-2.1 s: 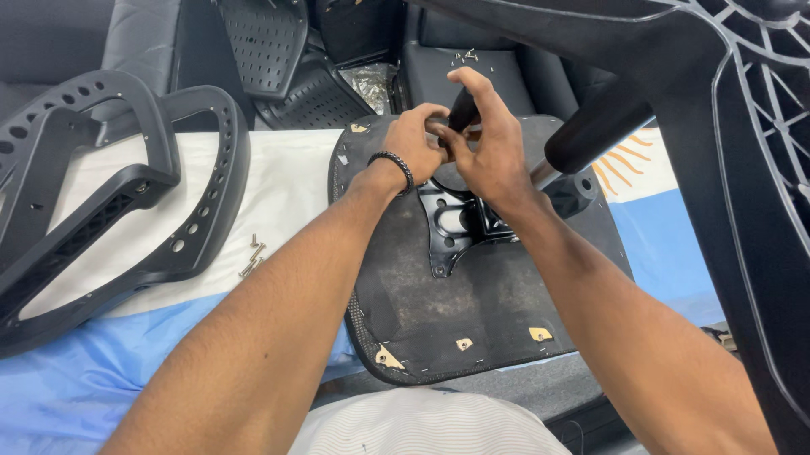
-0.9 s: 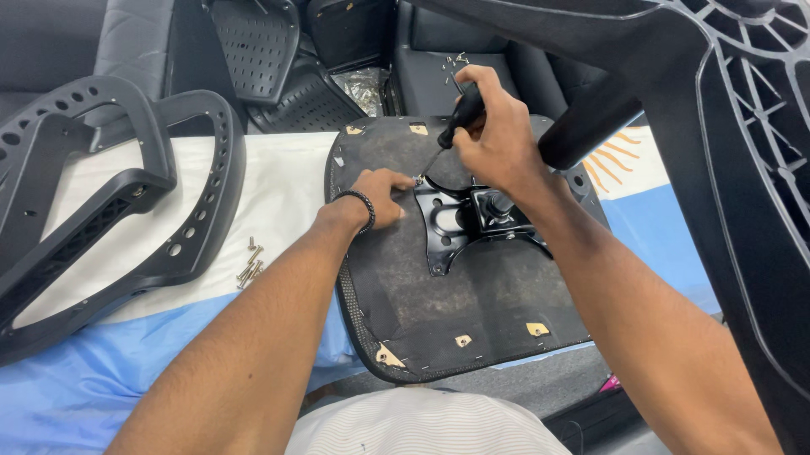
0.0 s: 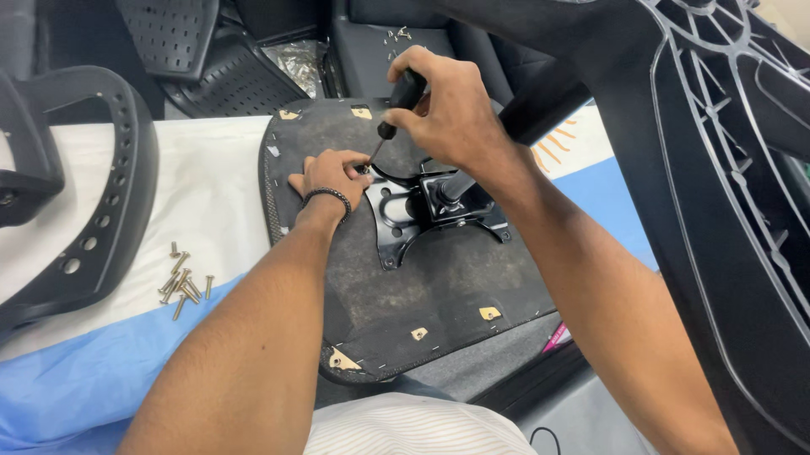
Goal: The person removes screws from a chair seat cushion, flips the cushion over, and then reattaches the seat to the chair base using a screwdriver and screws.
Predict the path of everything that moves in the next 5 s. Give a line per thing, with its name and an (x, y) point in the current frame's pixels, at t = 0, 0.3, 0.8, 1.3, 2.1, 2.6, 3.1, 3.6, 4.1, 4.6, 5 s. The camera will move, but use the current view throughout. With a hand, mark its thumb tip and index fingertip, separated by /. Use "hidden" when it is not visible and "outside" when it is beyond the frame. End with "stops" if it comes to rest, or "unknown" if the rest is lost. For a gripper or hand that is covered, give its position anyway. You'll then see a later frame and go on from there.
right hand: (394, 117)/(398, 81) (383, 110)/(400, 64) (372, 113)/(399, 72) (376, 115)/(384, 79) (390, 116)/(400, 41) (377, 110)/(400, 46) (373, 113)/(410, 29) (372, 108)/(413, 37) (373, 103)/(408, 31) (391, 111)/(411, 34) (377, 110)/(406, 35)

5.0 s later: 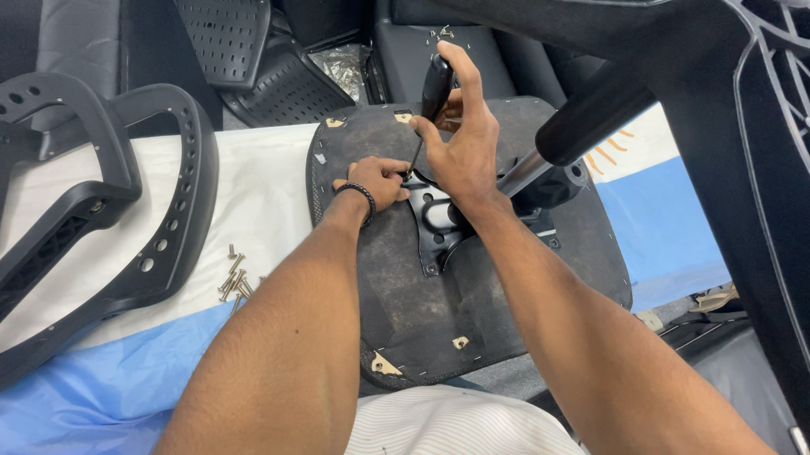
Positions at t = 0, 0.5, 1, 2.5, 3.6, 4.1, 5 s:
right hand: (413, 117)/(447, 47) (409, 115)/(442, 40) (412, 118)/(447, 48) (405, 120)/(451, 49) (414, 109)/(453, 39) (421, 111)/(442, 30) (430, 104)/(454, 45)

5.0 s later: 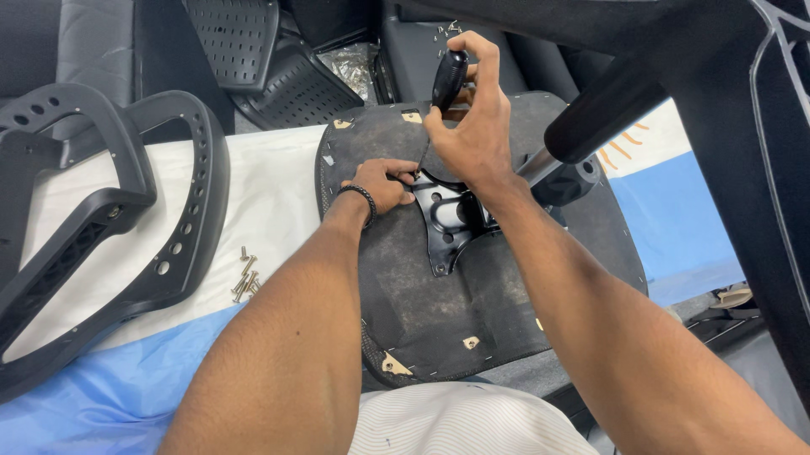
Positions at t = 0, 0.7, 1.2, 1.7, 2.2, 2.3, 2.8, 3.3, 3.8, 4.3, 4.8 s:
black-handled screwdriver: (437, 116) (428, 117) (434, 114) (433, 117) (436, 124) (440, 127) (436, 125) (430, 129) (440, 133) stops
left hand: (413, 201)/(418, 168) (411, 201)/(418, 166) (411, 202)/(418, 167) (412, 201)/(419, 165) (410, 200)/(417, 167) (410, 200)/(417, 167) (429, 166)/(419, 156) (417, 156)/(422, 159) (429, 150)/(431, 140) (441, 163)/(439, 126) (445, 143)/(442, 117)
right hand: (432, 101)/(455, 41) (415, 109)/(445, 36) (435, 109)/(457, 28) (436, 104)/(454, 31) (427, 104)/(451, 71) (435, 105)/(450, 76) (413, 94)/(449, 94) (440, 100)/(425, 58) (442, 82)/(453, 80) (450, 103)/(462, 82) (449, 106)/(462, 80)

